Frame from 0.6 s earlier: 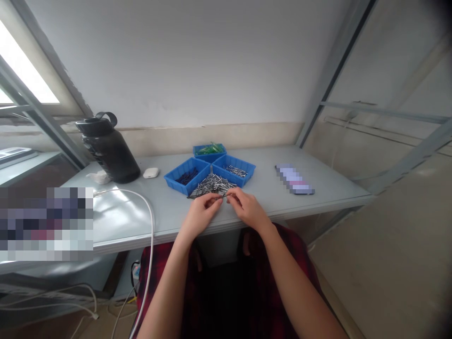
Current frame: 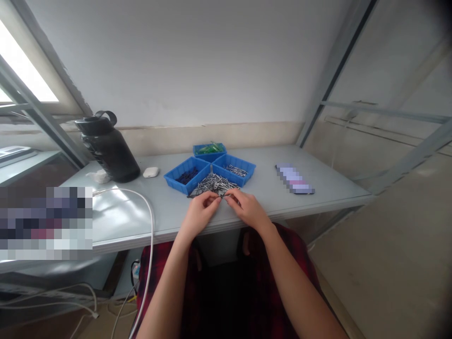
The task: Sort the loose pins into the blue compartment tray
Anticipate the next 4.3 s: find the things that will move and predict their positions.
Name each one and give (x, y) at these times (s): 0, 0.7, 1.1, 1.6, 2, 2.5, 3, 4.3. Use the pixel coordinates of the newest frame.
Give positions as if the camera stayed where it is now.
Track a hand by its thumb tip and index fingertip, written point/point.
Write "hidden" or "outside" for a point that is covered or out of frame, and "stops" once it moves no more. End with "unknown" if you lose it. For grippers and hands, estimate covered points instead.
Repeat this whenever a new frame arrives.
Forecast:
left hand: (220, 199)/(221, 201) (220, 199)/(221, 201) (220, 199)/(221, 198) (220, 198)/(222, 199) (220, 199)/(222, 200) (220, 198)/(221, 198) (219, 199)/(221, 201) (199, 199)/(198, 202)

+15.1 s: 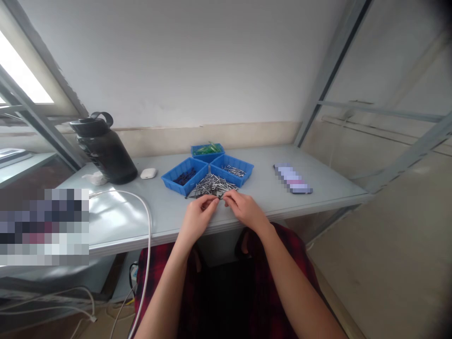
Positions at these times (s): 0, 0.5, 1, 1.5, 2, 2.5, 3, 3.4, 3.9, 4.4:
small black pin: hidden hidden hidden hidden hidden hidden hidden hidden (186, 198) (221, 198)
left hand: (218, 201)/(219, 201) (218, 201)/(219, 202) (219, 201)/(220, 202) (218, 201)/(219, 202) (219, 201)/(220, 202) (218, 201)/(219, 201) (215, 200)/(216, 200) (184, 175)/(182, 171) (188, 198)/(185, 199) (218, 202)/(218, 203)

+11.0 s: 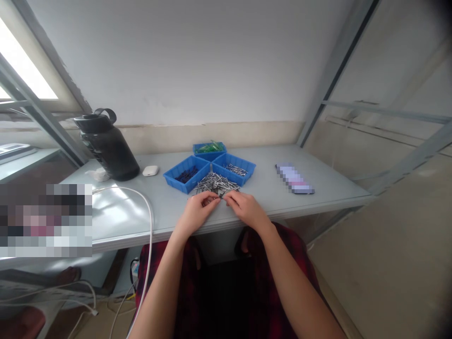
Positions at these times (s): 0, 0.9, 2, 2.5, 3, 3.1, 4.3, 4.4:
small black pin: hidden hidden (189, 203) (190, 204) (223, 194) stops
left hand: (219, 199)/(221, 200) (219, 200)/(220, 200) (187, 179)/(182, 174) (195, 200)/(193, 204) (219, 196)/(220, 197) stops

